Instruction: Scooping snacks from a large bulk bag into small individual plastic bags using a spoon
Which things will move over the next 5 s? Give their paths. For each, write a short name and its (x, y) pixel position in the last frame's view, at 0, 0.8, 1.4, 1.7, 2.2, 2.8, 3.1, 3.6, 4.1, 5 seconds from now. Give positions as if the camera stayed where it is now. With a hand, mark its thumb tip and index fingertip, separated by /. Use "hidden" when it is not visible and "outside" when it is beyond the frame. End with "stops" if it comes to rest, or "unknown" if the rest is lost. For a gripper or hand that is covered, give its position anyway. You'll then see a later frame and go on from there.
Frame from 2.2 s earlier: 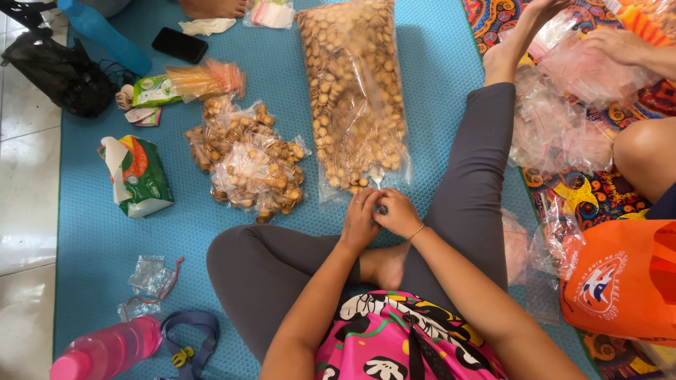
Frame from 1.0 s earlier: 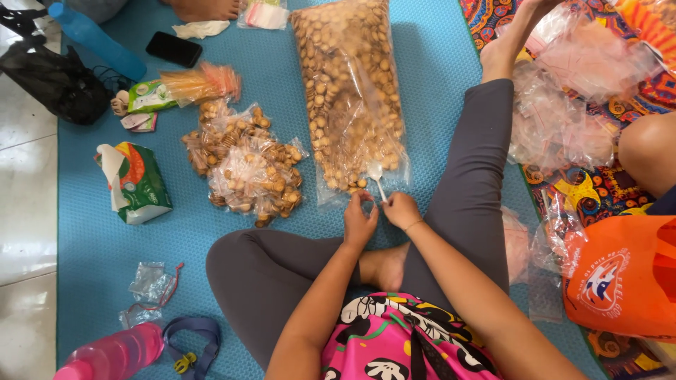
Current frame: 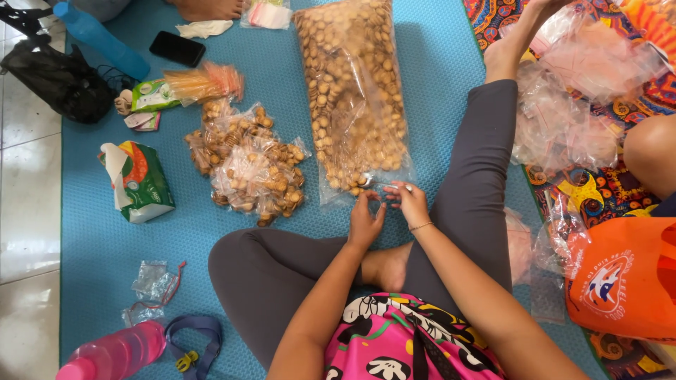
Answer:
metal spoon: (384, 184) (407, 194) (389, 201) (412, 184) (388, 185) (388, 183) (404, 183) (398, 197) (394, 200) (381, 185)
right hand: (400, 184)/(391, 181) (433, 178)/(418, 187) (391, 198)/(390, 199) (437, 176)/(424, 184) (404, 180)/(393, 182) (407, 182)/(397, 180) (426, 177)/(412, 180) (416, 181)/(404, 194) (409, 190)/(401, 202) (398, 182)/(385, 181)

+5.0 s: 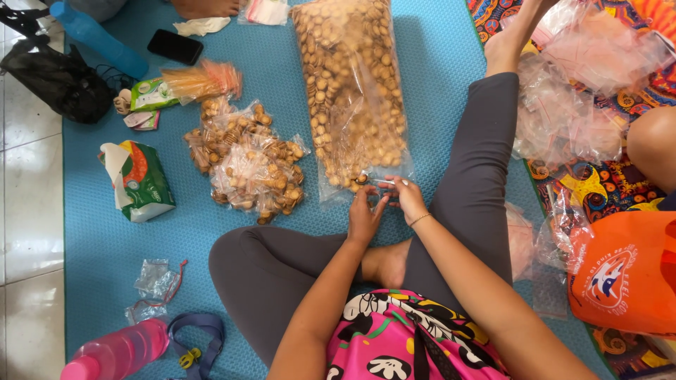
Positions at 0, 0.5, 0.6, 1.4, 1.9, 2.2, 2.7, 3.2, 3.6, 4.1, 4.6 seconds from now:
metal spoon: (380, 180) (389, 178) (397, 179) (393, 196) (395, 176) (382, 178) (384, 178) (408, 187) (397, 196) (404, 178) (381, 183)
right hand: (397, 177)/(384, 176) (412, 175)/(400, 175) (419, 173)/(405, 175) (409, 181)/(399, 196) (407, 173)/(401, 177) (398, 176)/(386, 174) (405, 178)/(394, 175) (437, 170)/(418, 182) (416, 178)/(404, 196) (426, 169)/(413, 180) (399, 181)/(388, 179)

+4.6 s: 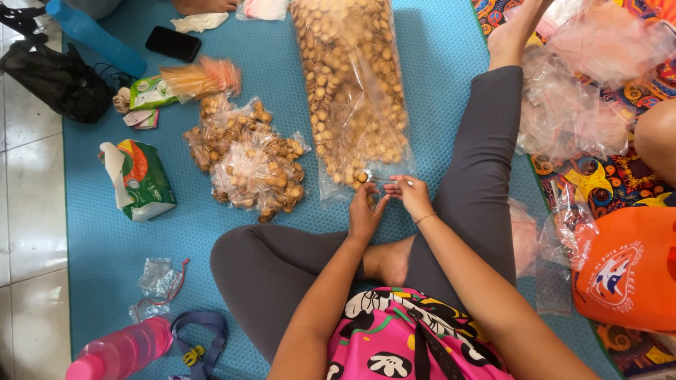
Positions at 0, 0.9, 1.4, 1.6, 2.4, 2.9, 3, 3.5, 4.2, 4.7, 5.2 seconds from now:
metal spoon: (382, 179) (404, 189) (399, 183) (398, 177) (383, 190) stops
small clear zip bag: (374, 198) (371, 198) (372, 196) (369, 191) (370, 198) (376, 200) (377, 200) (379, 200) (376, 196) (376, 195) (231, 191)
left hand: (388, 196)/(374, 186) (386, 195)/(370, 183) (381, 194)/(371, 178) (372, 192)/(369, 180) (375, 189)/(374, 186) (379, 186)/(375, 186) (378, 187)/(376, 185) (372, 186)/(374, 184) (363, 184)/(370, 184) (359, 181)/(370, 182) (218, 178)/(223, 180)
right hand: (400, 177)/(389, 175) (426, 178)/(415, 183) (423, 178)/(410, 183) (415, 173)/(406, 174) (386, 194)/(378, 179) (377, 190)/(376, 185) (375, 190)/(375, 184) (374, 189)/(374, 184) (382, 183)/(382, 183) stops

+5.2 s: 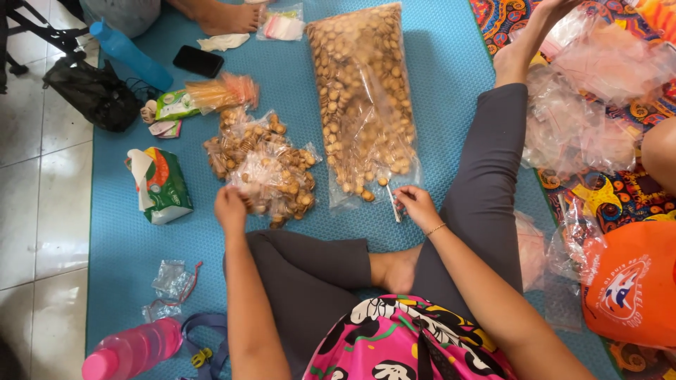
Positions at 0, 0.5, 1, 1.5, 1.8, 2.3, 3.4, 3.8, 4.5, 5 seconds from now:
small clear zip bag: (245, 198) (247, 212) (249, 218) stops
small clear zip bag: hidden hidden hidden hidden (558, 225) (393, 187) (382, 217) (386, 217) (378, 213) (375, 210)
left hand: (233, 186)/(238, 188) (239, 195)/(234, 193) (201, 201)/(199, 201) (194, 208)/(203, 202) (196, 209)/(203, 204) (364, 200)/(375, 190) (388, 219)/(385, 212) (391, 222)/(393, 205) (387, 207)/(381, 200) (382, 204)/(379, 199)
right hand: (396, 191)/(393, 191) (397, 193)/(395, 192) (525, 196)/(524, 189) (516, 244)/(520, 227) (570, 230)/(558, 235) (405, 194)/(403, 172) (389, 223)/(381, 218) (386, 241)/(383, 231) (386, 212)/(400, 210) (384, 190)/(383, 188)

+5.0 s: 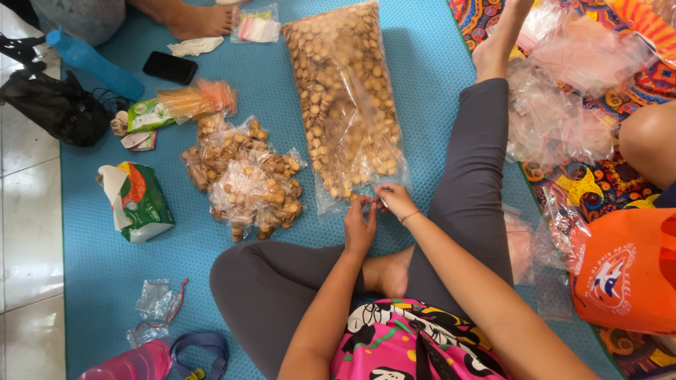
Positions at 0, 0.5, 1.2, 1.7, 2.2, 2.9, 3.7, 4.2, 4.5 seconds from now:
metal spoon: (377, 193) (389, 180) (368, 160) (375, 184) (391, 189) (396, 186) (404, 194) (382, 209) (392, 201)
left hand: (374, 205)/(371, 200) (370, 201)/(367, 199) (373, 203)/(368, 200) (374, 204)/(368, 200) (376, 204)/(369, 200) (379, 205)/(371, 200) (374, 204)/(367, 200) (387, 211)/(374, 198) (381, 211)/(371, 198)
right hand: (375, 189)/(374, 188) (388, 184)/(395, 169) (362, 173)/(363, 162) (387, 192)/(385, 189) (403, 197)/(396, 189) (403, 183)/(395, 181) (424, 180)/(408, 188) (383, 204)/(380, 209) (406, 190)/(398, 200)

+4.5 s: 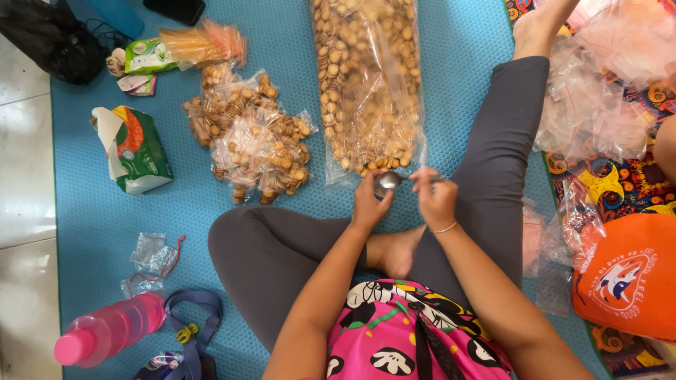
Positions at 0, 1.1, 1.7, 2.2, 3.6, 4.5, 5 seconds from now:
metal spoon: (409, 179) (410, 171) (420, 171) (423, 171) (425, 168) (429, 166) (413, 167)
right hand: (423, 169)/(412, 179) (424, 163)/(413, 166) (441, 157)/(426, 166) (443, 156)/(428, 168) (450, 161)/(433, 164) (453, 159)/(436, 164) (429, 165)/(421, 167)

